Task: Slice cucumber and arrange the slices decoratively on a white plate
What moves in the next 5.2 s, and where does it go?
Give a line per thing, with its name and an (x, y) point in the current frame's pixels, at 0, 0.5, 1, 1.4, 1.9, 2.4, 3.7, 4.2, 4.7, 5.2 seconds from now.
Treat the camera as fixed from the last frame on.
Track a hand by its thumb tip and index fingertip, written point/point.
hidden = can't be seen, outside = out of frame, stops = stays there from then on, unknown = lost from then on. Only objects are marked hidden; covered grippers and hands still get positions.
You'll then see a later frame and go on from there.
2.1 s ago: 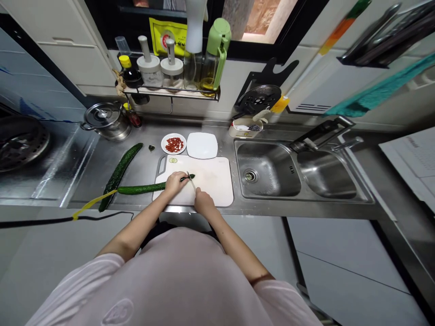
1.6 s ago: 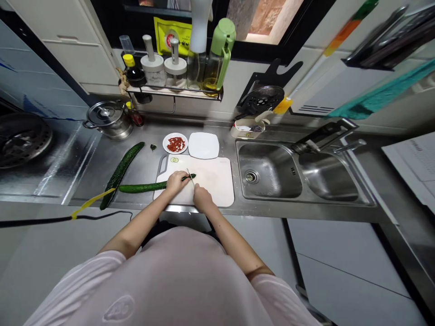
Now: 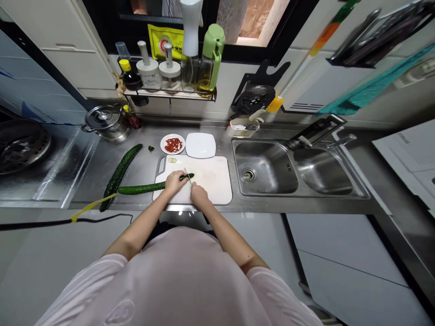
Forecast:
kitchen knife: (189, 177) (188, 177) (190, 180) (192, 186) (203, 191) (213, 186) (211, 184) (210, 184) (204, 183) (195, 179)
cucumber end piece: hidden hidden hidden hidden (190, 176) (185, 169) (143, 148) stops
left hand: (187, 178)/(187, 177) (187, 178)/(187, 177) (187, 179)/(187, 177) (187, 179)/(187, 177) (189, 180)/(188, 172) (187, 171)/(186, 166) (144, 153)/(140, 148) (149, 163)/(146, 158) (170, 175)/(171, 173) (179, 178)/(181, 176)
right hand: (195, 193)/(193, 188) (194, 192)/(192, 187) (195, 195)/(193, 191) (200, 203)/(197, 198) (210, 204)/(208, 202) (217, 198)/(215, 197) (216, 195)/(214, 194) (214, 196)/(212, 195) (209, 195)/(207, 193) (201, 192)/(200, 190)

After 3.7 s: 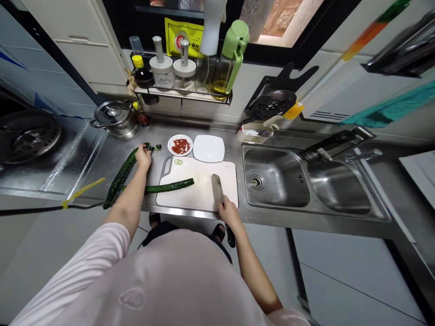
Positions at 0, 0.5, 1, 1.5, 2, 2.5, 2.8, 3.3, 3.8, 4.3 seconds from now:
kitchen knife: (217, 191) (216, 191) (209, 189) (200, 185) (196, 182) (195, 182) (197, 186) (195, 183) (191, 175) (194, 183)
left hand: (150, 152)/(146, 146) (155, 163)/(152, 158) (175, 178)/(177, 175) (185, 182)/(187, 180) (191, 184)/(194, 181) stops
right hand: (221, 203)/(219, 202) (219, 204)/(217, 203) (214, 202)/(212, 200) (206, 199)/(205, 196) (202, 197)/(201, 193) (201, 197)/(200, 194) (203, 202)/(201, 199) (201, 198)/(199, 194) (198, 189)/(195, 185) (201, 199)/(199, 195)

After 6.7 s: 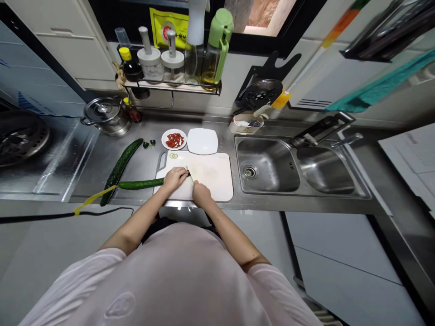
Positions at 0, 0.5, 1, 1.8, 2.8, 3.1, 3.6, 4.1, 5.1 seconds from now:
kitchen knife: (190, 175) (187, 168) (188, 169) (200, 176) (200, 174) (200, 174) (199, 174) stops
thin cucumber slice: hidden (192, 172) (192, 172) (192, 172) (177, 156) stops
left hand: (187, 174)/(188, 174) (187, 174)/(188, 174) (187, 174)/(188, 175) (193, 176)/(193, 171) (176, 156)/(175, 153) (175, 156)/(175, 153) (175, 156)/(176, 156) (184, 161)/(184, 158) (183, 173)/(184, 172)
right hand: (197, 189)/(195, 186) (194, 184)/(192, 179) (195, 185)/(193, 181) (205, 188)/(204, 185) (205, 188)/(203, 184) (205, 187)/(203, 184) (205, 188)/(203, 184) (205, 187)/(203, 184) (202, 185)/(201, 182)

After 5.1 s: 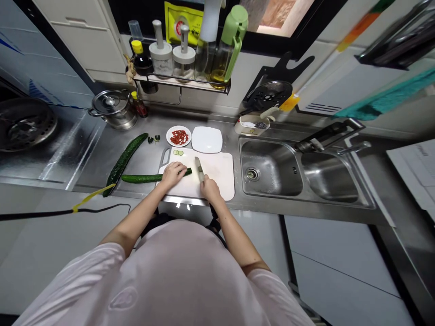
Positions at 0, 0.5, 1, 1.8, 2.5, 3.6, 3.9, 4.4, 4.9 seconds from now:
kitchen knife: (200, 169) (194, 168) (194, 168) (194, 170) (193, 169) (192, 170) (190, 166) (192, 170) (190, 164)
right hand: (204, 183)/(203, 180) (199, 182)/(199, 179) (199, 181)/(199, 178) (199, 185)/(198, 182) (199, 183)/(197, 180) (199, 184)/(197, 181) (197, 180)/(195, 176) (199, 185)/(196, 181) (196, 179)/(194, 175)

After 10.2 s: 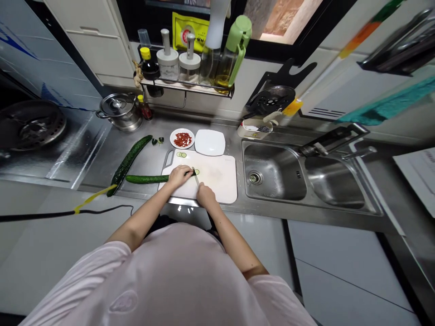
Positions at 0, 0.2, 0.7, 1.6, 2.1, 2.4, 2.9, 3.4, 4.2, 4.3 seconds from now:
kitchen knife: (196, 177) (197, 180) (200, 186) (215, 178) (216, 178) (216, 178) (216, 178) (215, 178) (212, 176) (207, 174)
thin cucumber slice: (197, 171) (197, 171) (197, 171) (190, 161) (187, 156) stops
left hand: (192, 172)/(193, 173) (192, 173)/(193, 173) (192, 173)/(194, 171) (200, 171)/(199, 172) (184, 156)/(184, 153) (183, 155)/(184, 152) (185, 156)/(184, 155) (185, 163)/(186, 161) (191, 173)/(193, 172) (192, 174)/(194, 172)
right hand: (201, 192)/(200, 189) (203, 195)/(201, 193) (206, 200)/(205, 199) (218, 191)/(218, 190) (219, 191)/(219, 190) (219, 191)/(219, 190) (219, 191)/(219, 189) (219, 191)/(218, 190) (216, 189)/(215, 187) (212, 187)/(212, 185)

